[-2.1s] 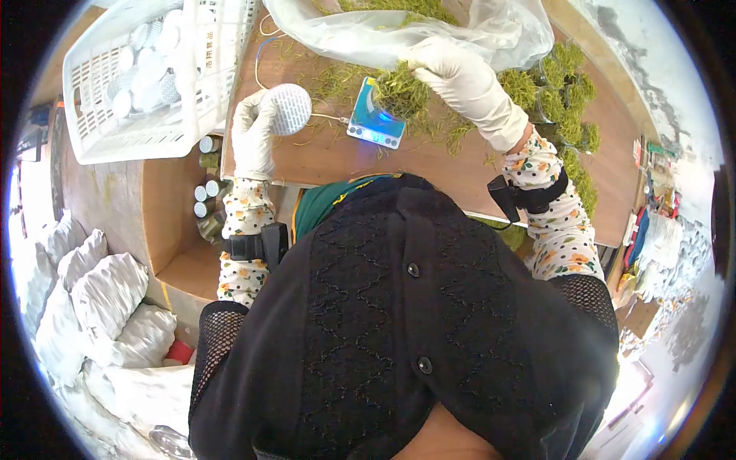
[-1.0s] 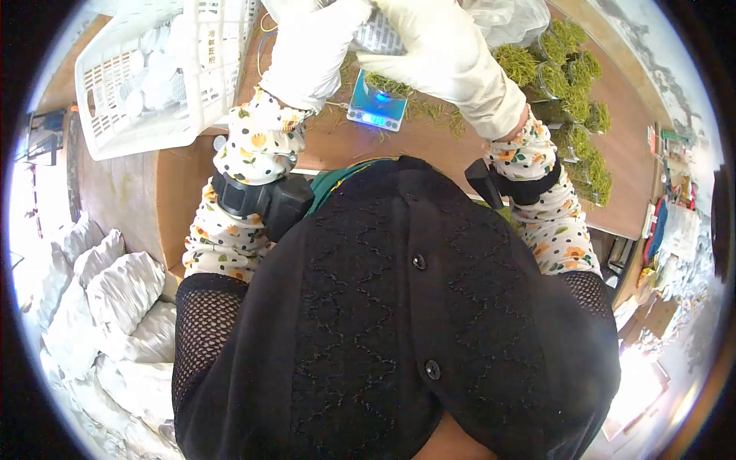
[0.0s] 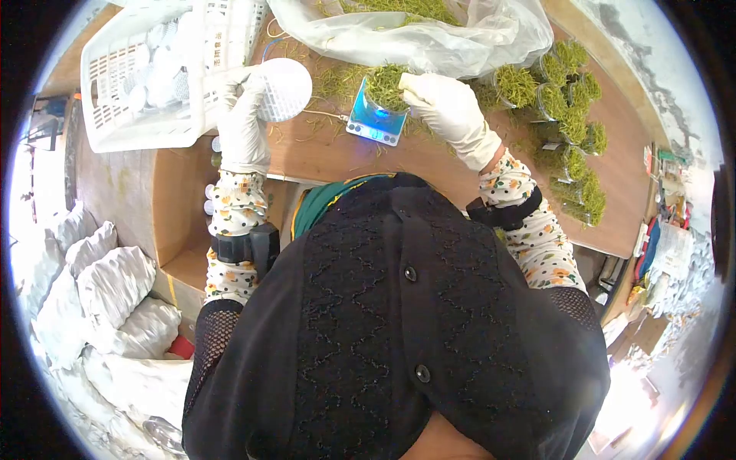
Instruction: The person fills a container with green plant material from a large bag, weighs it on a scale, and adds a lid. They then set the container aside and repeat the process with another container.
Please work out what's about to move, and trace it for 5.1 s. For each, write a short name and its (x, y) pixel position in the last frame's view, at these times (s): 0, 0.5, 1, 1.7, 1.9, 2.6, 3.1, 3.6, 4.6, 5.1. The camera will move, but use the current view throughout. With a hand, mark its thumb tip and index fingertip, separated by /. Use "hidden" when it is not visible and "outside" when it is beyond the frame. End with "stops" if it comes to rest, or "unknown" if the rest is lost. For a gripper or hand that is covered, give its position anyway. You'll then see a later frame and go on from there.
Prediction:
round silver lid: (282, 90) (286, 90) (288, 94) (282, 95) (326, 57) hidden hidden hidden (379, 87) (427, 35)
clear jar of green plant material: (386, 92) (386, 92) (386, 92) (386, 92) (386, 92) (386, 92) (386, 92) (384, 96) (378, 104) (387, 54)
left hand: (258, 79)/(255, 68) (264, 82)/(259, 70) (265, 85)/(261, 74) (258, 87)/(257, 77) (306, 42)/(297, 23) (408, 122)/(384, 53) (419, 102)/(416, 78) (409, 90)/(408, 81) (393, 111)/(381, 69) (348, 43)/(359, 43)
right hand: (405, 98)/(401, 83) (413, 74)/(405, 66) (421, 64)/(409, 58) outside (380, 38)/outside (425, 64)/(416, 59) (421, 57)/(411, 48) (432, 51)/(422, 45) (372, 107)/(365, 70) (407, 52)/(412, 2)

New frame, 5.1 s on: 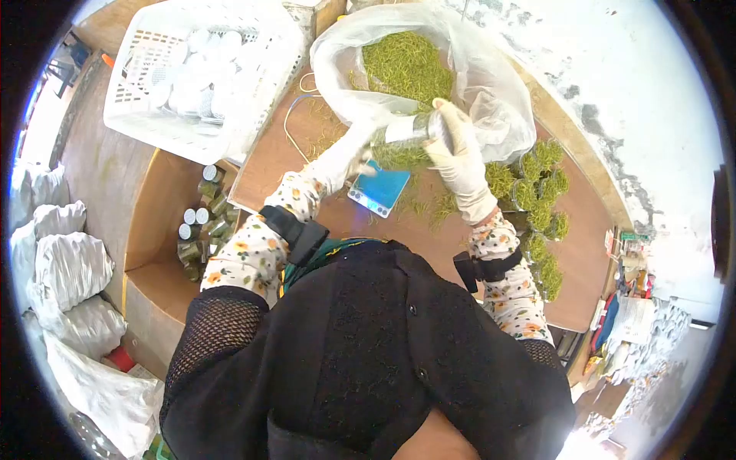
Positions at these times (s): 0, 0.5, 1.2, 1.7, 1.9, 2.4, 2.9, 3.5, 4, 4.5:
round silver lid: (442, 132) (484, 109) hidden hidden hidden hidden hidden hidden hidden hidden
clear jar of green plant material: (407, 140) (443, 113) (169, 227) hidden hidden hidden hidden hidden hidden hidden
round silver lid: hidden hidden hidden hidden hidden hidden hidden hidden (320, 143) (318, 161)
clear jar of green plant material: (542, 285) (542, 285) (542, 285) (542, 285) (542, 285) (542, 285) (537, 287) (526, 262) (553, 269) (405, 181)
clear jar of green plant material: (529, 247) (529, 247) (529, 247) (529, 247) (529, 247) (529, 247) (515, 255) (499, 219) stops
clear jar of green plant material: (538, 266) (538, 266) (538, 266) (538, 266) (538, 266) (538, 266) (528, 272) (512, 241) stops
left hand: (379, 123)/(382, 123) (414, 96)/(404, 76) (168, 199)/(156, 180) (185, 89)/(178, 80) (176, 100)/(179, 86) (187, 88)/(183, 82) (169, 90)/(166, 87) (247, 84)/(257, 70) (301, 148)/(304, 138) (300, 166)/(302, 165)
right hand: (425, 144)/(439, 104) (478, 109)/(482, 77) (529, 173)/(546, 160) (494, 179)/(517, 169) (537, 207)/(555, 201) (551, 263)/(563, 269) (545, 279)/(556, 279) (518, 272)/(544, 259) (556, 270)/(575, 258) (404, 197)/(416, 160)

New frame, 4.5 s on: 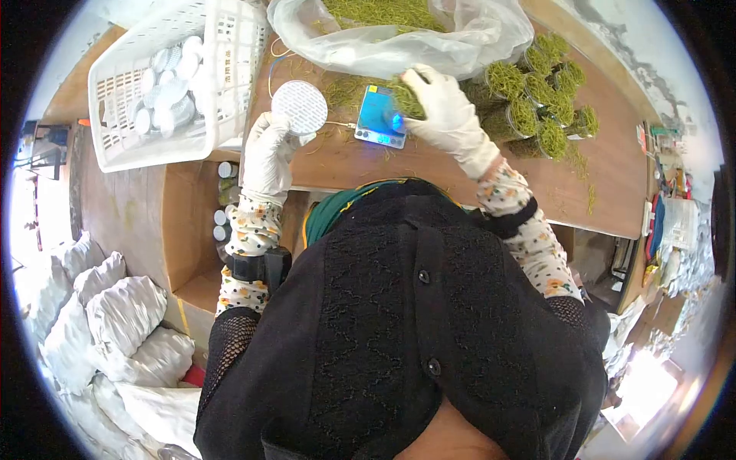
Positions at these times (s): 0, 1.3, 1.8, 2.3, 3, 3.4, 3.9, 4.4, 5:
round silver lid: (299, 108) (422, 45) (474, 57) (497, 75) (480, 109) (459, 143) hidden hidden hidden
clear jar of green plant material: (404, 101) (393, 93) (393, 93) (393, 93) (393, 93) (393, 93) (393, 93) (393, 89) (286, 64)
left hand: (281, 120)/(284, 119) (423, 61)/(404, 68) (359, 83)/(353, 85) (373, 169)/(361, 131) (426, 183)/(444, 172) (350, 177)/(363, 152) (378, 127)/(360, 69) (394, 120)/(386, 71) (310, 94)/(285, 62)
right hand: (407, 118)/(405, 75) (409, 92)/outside (451, 76)/(472, 27) (483, 93)/(500, 48) (473, 125)/(478, 83) (455, 152)/(450, 124) (436, 153)/(427, 145) (433, 158)/(426, 143) (421, 154)/(411, 137)

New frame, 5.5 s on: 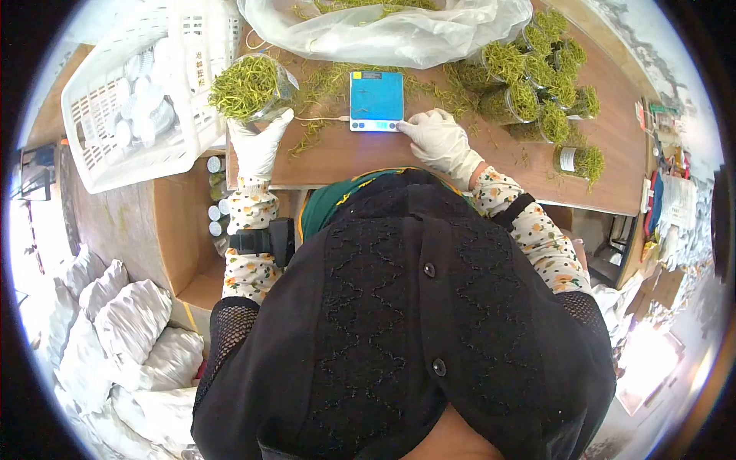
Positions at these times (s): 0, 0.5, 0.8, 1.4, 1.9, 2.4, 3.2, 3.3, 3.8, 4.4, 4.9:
clear jar of green plant material: (254, 89) (265, 88) (267, 86) (282, 85) (346, 74) (339, 77) (379, 88) (378, 88) (382, 83) stops
left hand: (289, 114)/(254, 88) (299, 115)/(260, 85) (300, 114)/(265, 86) (312, 116)/(277, 84) (369, 111)/(336, 66) (365, 112)/(331, 68) (382, 120)/(362, 69) (378, 120)/(358, 68) (338, 112)/(327, 71) (309, 147)/(270, 106) (297, 129)/(263, 102)
right hand: (415, 139)/(403, 127) (415, 140)/(401, 127) (417, 142)/(402, 127) (416, 140)/(407, 123) (428, 138)/(419, 123) (415, 141)/(401, 126) (451, 128)/(449, 109) (453, 123)/(451, 103) (467, 94)/(460, 72) outside (419, 10)/(426, 10)

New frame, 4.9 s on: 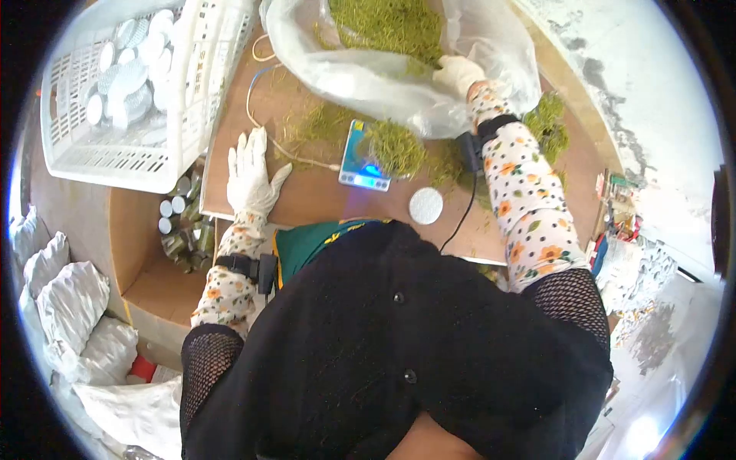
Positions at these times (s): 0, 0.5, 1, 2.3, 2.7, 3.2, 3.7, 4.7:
left hand: (287, 166)/(259, 130) (285, 167)/(260, 130) (284, 166)/(259, 131) (282, 165)/(256, 132) (294, 163)/(270, 126) (316, 165)/(294, 121) (348, 172)/(332, 121) (411, 185)/(403, 107)
right hand: (437, 70)/(442, 69) (431, 57)/(440, 56) (454, 45)/(457, 46) (408, 150)/(417, 145) (435, 194)/(435, 176) (419, 219)/(420, 191) (425, 198)/(428, 184) (426, 144)/(427, 141)

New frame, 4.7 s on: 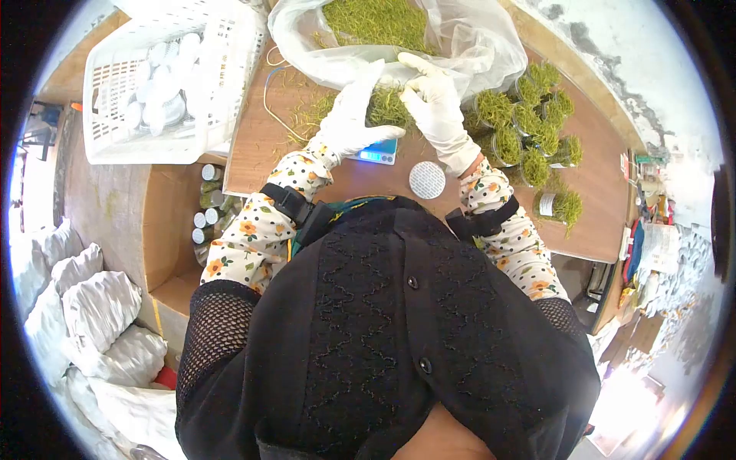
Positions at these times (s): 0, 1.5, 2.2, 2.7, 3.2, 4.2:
round silver lid: (427, 179) (427, 179) (427, 179) (424, 183) (432, 106) (391, 100)
clear jar of green plant material: (385, 113) (385, 113) (385, 113) (385, 113) (385, 113) (369, 118)
left hand: (400, 133)/(381, 68) (327, 118)/(316, 95) (330, 117)/(320, 93) (318, 123)/(308, 100) (354, 139)/(343, 101) (360, 121)/(343, 92)
right hand: (405, 93)/(406, 91) (426, 129)/(432, 125) (402, 102)/(401, 94) (422, 189)/(424, 169) (429, 93)/(417, 90) (385, 111)/(379, 82)

